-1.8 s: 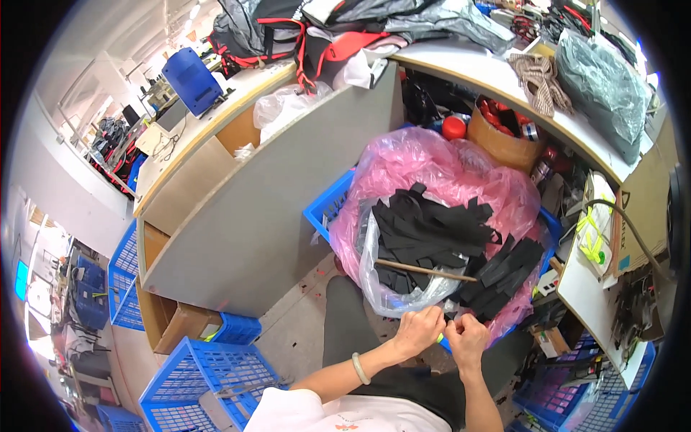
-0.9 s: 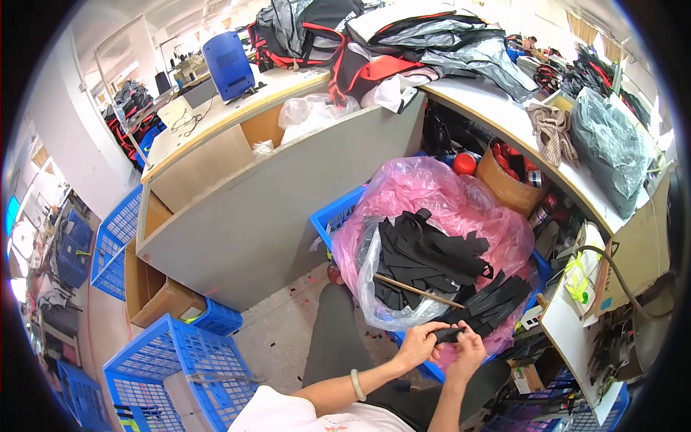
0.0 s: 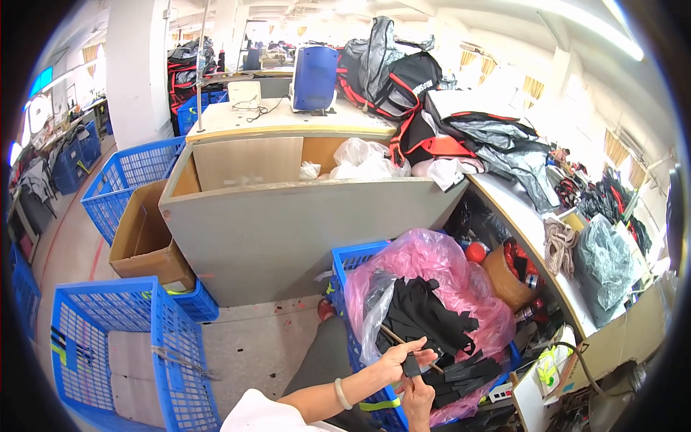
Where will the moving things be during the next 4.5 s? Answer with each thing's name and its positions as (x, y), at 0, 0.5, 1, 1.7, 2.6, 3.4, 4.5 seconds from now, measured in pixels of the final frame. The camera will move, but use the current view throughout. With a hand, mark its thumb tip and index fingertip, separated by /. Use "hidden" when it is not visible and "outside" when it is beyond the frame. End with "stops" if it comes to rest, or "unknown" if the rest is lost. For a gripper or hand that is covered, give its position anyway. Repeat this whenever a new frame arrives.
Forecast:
wooden stick: (406, 346) (406, 346) (406, 346) (406, 346) (406, 348) (398, 367) (400, 353)
short black fabric sleeve: (411, 365) (409, 360) (410, 364) (408, 370) (378, 330) (372, 313) (412, 318)
left hand: (424, 342)/(425, 347) (422, 343)/(420, 354) (423, 348)/(418, 363) (418, 360)/(410, 366) (381, 309)/(380, 323) (376, 290)/(374, 304) (425, 319)/(418, 339)
right hand: (407, 378)/(406, 372) (406, 366)/(399, 371) (405, 368)/(400, 374) (396, 377)/(400, 366) (420, 365)/(420, 360) (424, 407)/(427, 408) (408, 395)/(401, 401)

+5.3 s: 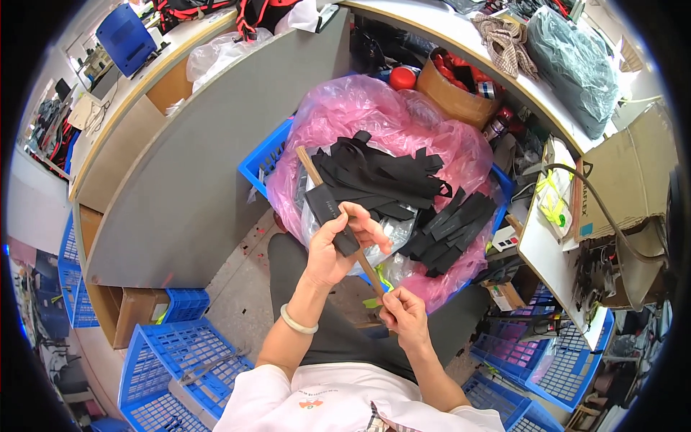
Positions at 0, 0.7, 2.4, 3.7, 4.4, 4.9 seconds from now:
wooden stick: (350, 240) (363, 229) stops
short black fabric sleeve: (331, 219) (314, 230) (396, 191) (365, 276) (370, 260) (370, 264)
long black webbing strap: hidden hidden (459, 176) (408, 281) (420, 285) (409, 292)
left hand: (344, 211)/(365, 217) (307, 213)/(333, 203) (407, 193)/(407, 192) (394, 287)/(391, 279) (382, 248)/(378, 250) (379, 247)/(380, 248)
right hand: (387, 297)/(383, 306) (394, 252)/(401, 253) (471, 210)/(468, 214) (410, 293)/(415, 291) (416, 290)/(421, 285) (401, 292)/(407, 288)

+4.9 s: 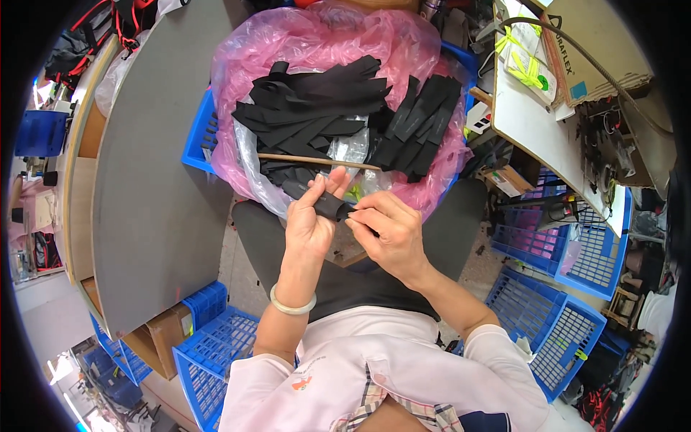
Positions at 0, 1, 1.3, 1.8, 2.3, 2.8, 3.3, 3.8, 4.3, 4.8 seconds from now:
short black fabric sleeve: (318, 201) (297, 193) (288, 187) (277, 185) (279, 190) (309, 185) (363, 198) (375, 201) (408, 147) hidden
long black webbing strap: (365, 220) (364, 207) (345, 212) (314, 215) (305, 206) (312, 186) (363, 188) (373, 181) (412, 138) hidden
left hand: (321, 178)/(324, 178) (299, 173)/(297, 175) (298, 171)/(294, 170) (276, 167)/(275, 168) (283, 169)/(285, 167) (323, 170)/(328, 167) (382, 208)/(394, 211) (388, 200)/(401, 209) (391, 180)/(397, 186) (284, 192)/(283, 190)
right hand: (356, 223)/(361, 217) (340, 219)/(347, 216) (333, 225)/(330, 211) (324, 242)/(306, 207) (329, 233)/(320, 209) (340, 229)/(333, 211) (362, 134)/(375, 153) (372, 174)/(376, 177) (416, 123)/(426, 129) (310, 184)/(312, 182)

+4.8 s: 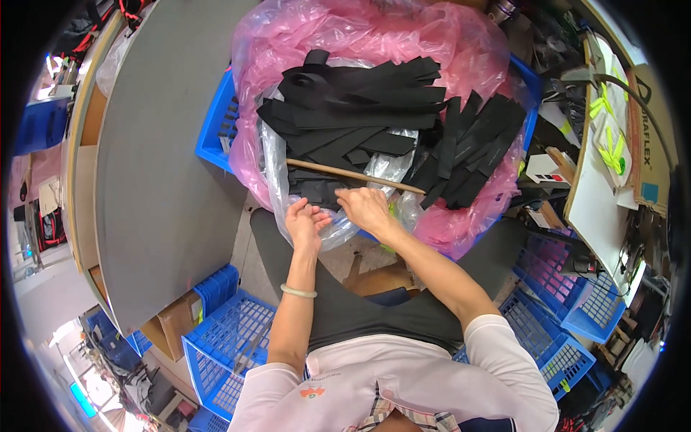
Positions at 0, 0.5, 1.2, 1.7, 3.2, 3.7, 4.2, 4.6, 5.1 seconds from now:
short black fabric sleeve: (324, 195) (324, 195) (342, 238) (356, 262) (416, 256) (423, 227) (434, 262) (429, 267) (407, 256)
left hand: (309, 204)/(308, 200) (315, 193)/(308, 192) (324, 261)/(325, 257) (345, 257)/(344, 260) (410, 239)/(410, 242) (421, 233)/(420, 234) (425, 251)/(433, 246) (426, 238)/(430, 243) (404, 253)/(398, 267)
right hand: (341, 203)/(342, 199) (358, 209)/(356, 210) (354, 252)/(352, 244) (390, 284)/(388, 249) (424, 245)/(423, 254) (433, 238)/(439, 225) (450, 253)/(459, 238) (444, 235)/(459, 214) (428, 267)/(423, 226)

